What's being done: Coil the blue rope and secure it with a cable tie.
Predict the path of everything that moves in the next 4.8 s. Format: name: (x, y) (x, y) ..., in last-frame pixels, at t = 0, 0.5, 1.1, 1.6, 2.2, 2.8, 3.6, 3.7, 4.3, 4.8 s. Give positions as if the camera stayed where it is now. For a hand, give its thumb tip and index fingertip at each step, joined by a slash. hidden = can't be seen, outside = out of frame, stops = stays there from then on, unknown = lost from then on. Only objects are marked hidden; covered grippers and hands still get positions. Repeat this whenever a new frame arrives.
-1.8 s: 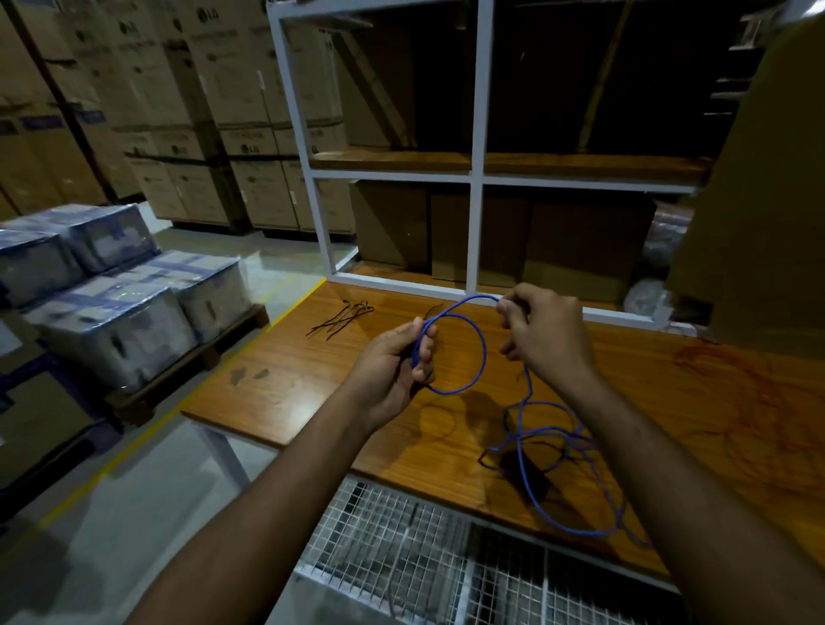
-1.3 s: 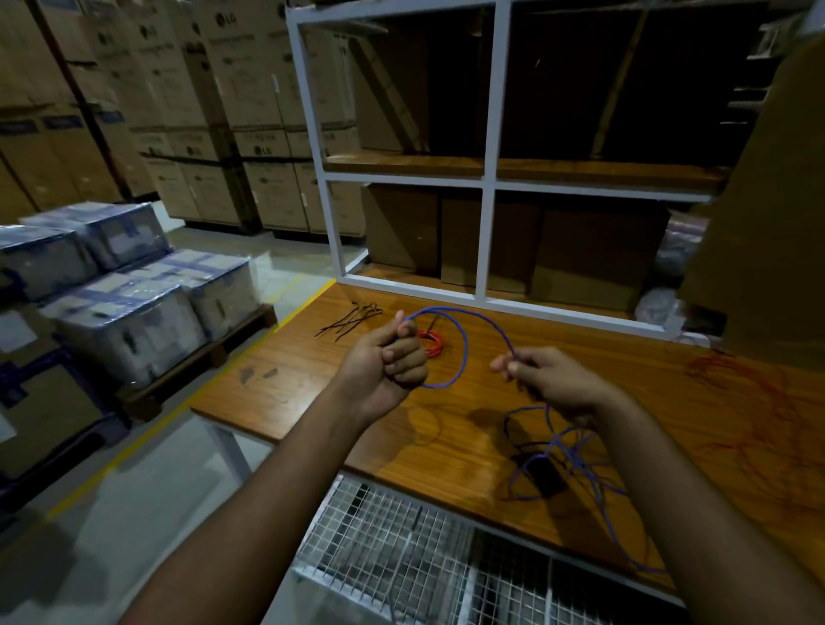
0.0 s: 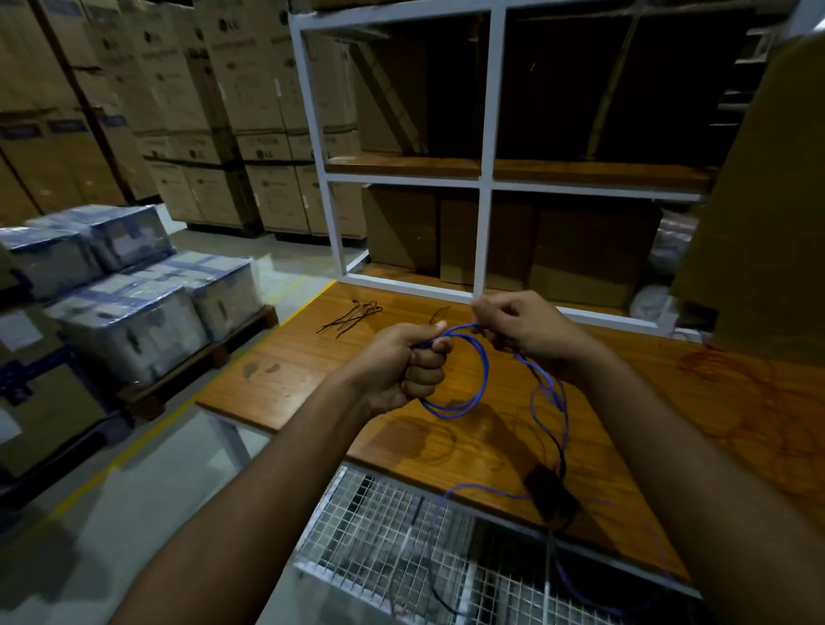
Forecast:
blue rope: (480, 374) (428, 325) (425, 324) (416, 318) (448, 328) (449, 317) (435, 328) (441, 330) (459, 342) (440, 307)
left hand: (446, 325)/(439, 347) (388, 286)/(383, 302) (390, 295)/(392, 315) (381, 287)/(384, 303) (413, 298)/(417, 316) (395, 283)/(394, 296) (417, 290)/(427, 311) (423, 293)/(430, 311) (432, 297)/(434, 318) (396, 268)/(404, 289)
right hand: (468, 300)/(472, 331) (469, 400)/(469, 391) (540, 348)/(527, 359) (450, 439)/(456, 450) (466, 330)/(455, 342) (469, 409)/(460, 399) (443, 336)/(453, 321) (445, 328)/(464, 329) (469, 288)/(488, 328) (477, 397)/(478, 398)

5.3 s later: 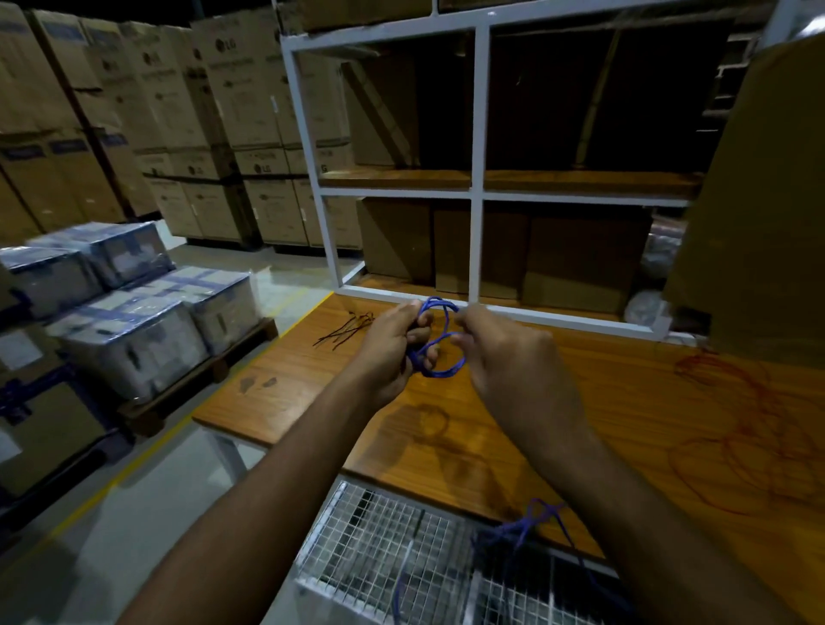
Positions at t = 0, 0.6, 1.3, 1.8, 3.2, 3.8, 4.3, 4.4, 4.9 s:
blue rope: (438, 339) (465, 375) (455, 378) (445, 334) (395, 321) (421, 324) (408, 311) (403, 310) (429, 304)
left hand: (416, 300)/(426, 324) (443, 322)/(453, 337) (422, 325)/(425, 353) (393, 293)/(397, 317) (344, 288)/(349, 310) (377, 284)/(378, 312) (353, 282)/(365, 299) (347, 284)/(360, 298) (373, 271)/(377, 292)
right hand: (455, 339)/(453, 327) (445, 320)/(458, 331) (449, 320)/(454, 358) (483, 403)/(487, 402) (553, 310)/(525, 357) (529, 379)/(540, 365) (498, 448)/(499, 450) (491, 488)/(493, 477) (550, 345)/(544, 341)

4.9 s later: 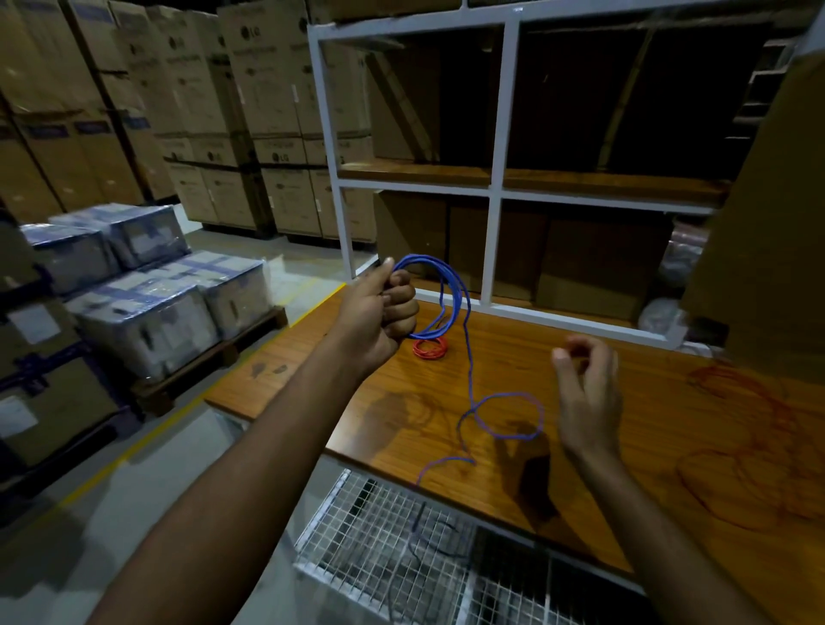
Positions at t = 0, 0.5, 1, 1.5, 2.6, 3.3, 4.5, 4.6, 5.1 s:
blue rope: (445, 299) (447, 300) (429, 305) (419, 299) (417, 311) (402, 325) (403, 317) (409, 312) (428, 342)
left hand: (391, 263)/(395, 284) (398, 261)/(398, 282) (380, 269)/(385, 291) (365, 267)/(373, 286) (361, 278)/(371, 299) (346, 298)/(356, 318) (349, 284)/(356, 308) (356, 281)/(362, 304) (393, 297)/(396, 319)
right hand: (565, 347)/(558, 343) (453, 376)/(463, 350) (468, 362)/(468, 361) (487, 398)/(493, 380) (442, 416)/(456, 417) (434, 441)/(439, 447) (503, 473)/(507, 487) (488, 476)/(491, 485) (469, 348)/(457, 346)

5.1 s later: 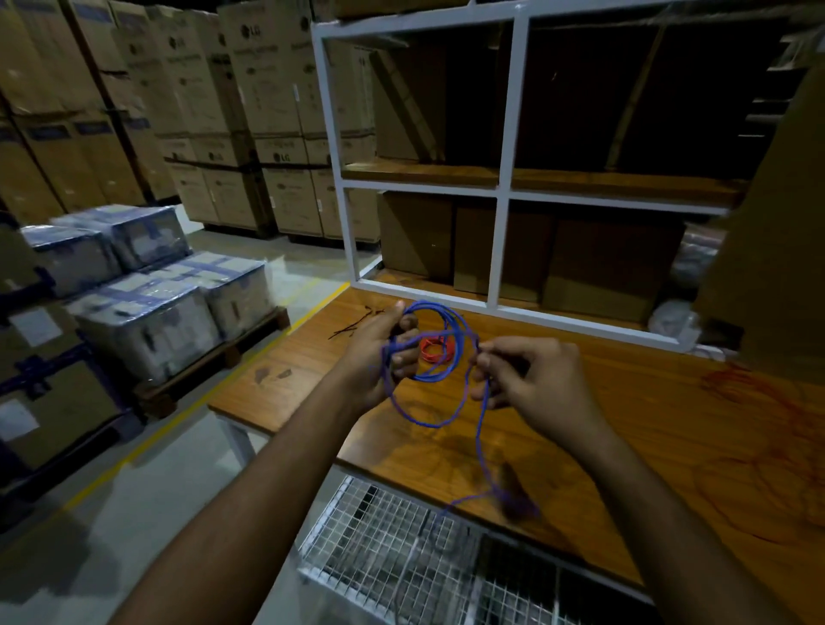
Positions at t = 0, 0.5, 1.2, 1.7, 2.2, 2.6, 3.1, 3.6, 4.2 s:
blue rope: (441, 350) (452, 362) (448, 378) (445, 334) (450, 357) (455, 357) (458, 367) (438, 333) (466, 390)
left hand: (404, 304)/(407, 326) (416, 322)/(421, 344) (417, 334)/(420, 358) (407, 297)/(411, 317) (433, 314)/(450, 333) (427, 318)/(438, 345) (426, 320)/(428, 345) (402, 298)/(410, 317) (448, 344)/(457, 367)
right hand: (484, 357)/(472, 356) (512, 321)/(504, 327) (577, 312)/(569, 320) (481, 443)/(432, 429) (459, 329)/(461, 326) (481, 322)/(470, 319) (499, 358)/(490, 369) (497, 465)/(448, 434) (484, 351)/(470, 348)

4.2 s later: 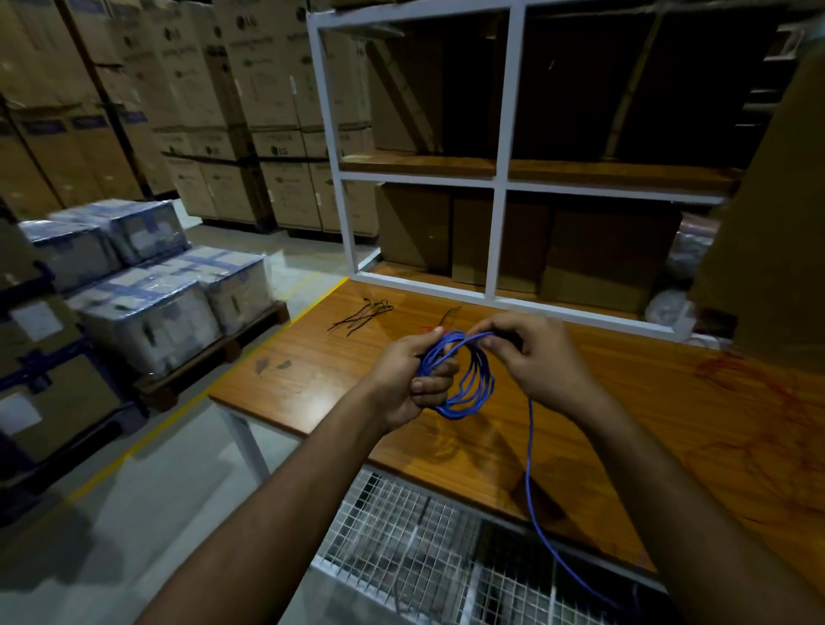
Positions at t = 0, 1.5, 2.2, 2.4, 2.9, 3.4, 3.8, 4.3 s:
blue rope: (462, 375) (465, 385) (431, 366) (428, 364) (434, 370) (460, 389) (480, 361) (487, 399)
left hand: (444, 331)/(452, 353) (443, 339)/(452, 364) (400, 325)/(399, 346) (398, 324)/(398, 345) (399, 335)/(404, 356) (437, 341)/(439, 366) (400, 343)/(417, 360) (448, 369)/(464, 350)
right hand: (479, 337)/(466, 334) (475, 319)/(477, 313) (454, 401)/(444, 387) (451, 401)/(440, 374) (462, 379)/(451, 362) (483, 383)/(472, 394) (508, 368)/(493, 375) (510, 405)/(498, 418)

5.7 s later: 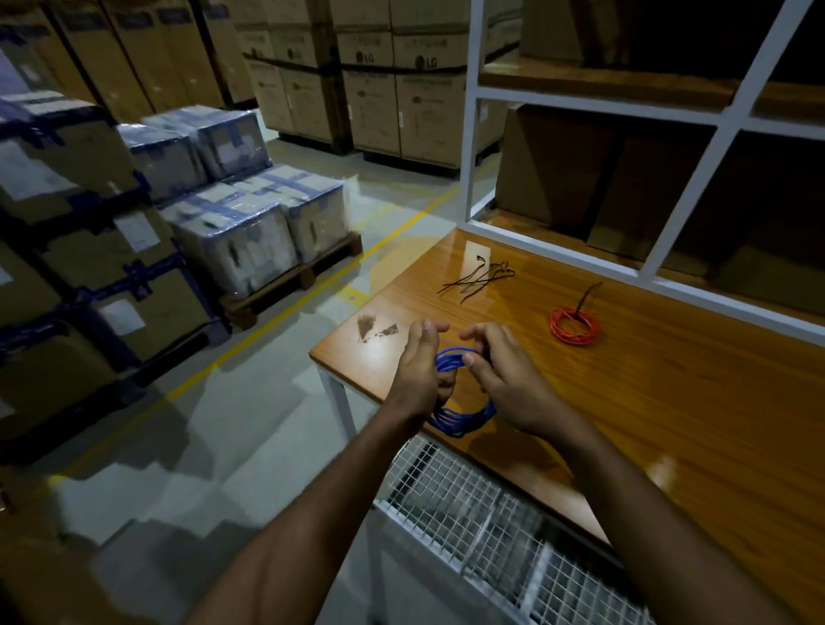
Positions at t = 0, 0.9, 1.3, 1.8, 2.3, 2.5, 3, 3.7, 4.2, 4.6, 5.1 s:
blue rope: (460, 393) (471, 341) (465, 310) (446, 309) (426, 312) (421, 315) (395, 332) (378, 370) (385, 374) (387, 370) (382, 375)
black cable tie: hidden hidden hidden (487, 276) (484, 275) (489, 271) (418, 287) (355, 331) (367, 348) (375, 339) (390, 383)
left hand: (430, 318)/(450, 332) (458, 283)/(469, 328) (451, 283)/(467, 295) (418, 285)/(434, 298) (396, 291)/(409, 301) (393, 292)/(395, 301) (367, 299)/(374, 301) (354, 329)/(364, 341) (364, 341)/(356, 364) (349, 329)/(359, 349) (355, 351)/(350, 374)
right hand: (463, 352)/(457, 343) (471, 298)/(472, 322) (468, 273)/(466, 291) (505, 258)/(503, 263) (496, 265)/(495, 268) (502, 255)/(500, 257) (432, 251)/(427, 264) (377, 297)/(371, 286) (381, 397)/(382, 380) (403, 375)/(405, 365) (388, 378)/(387, 373)

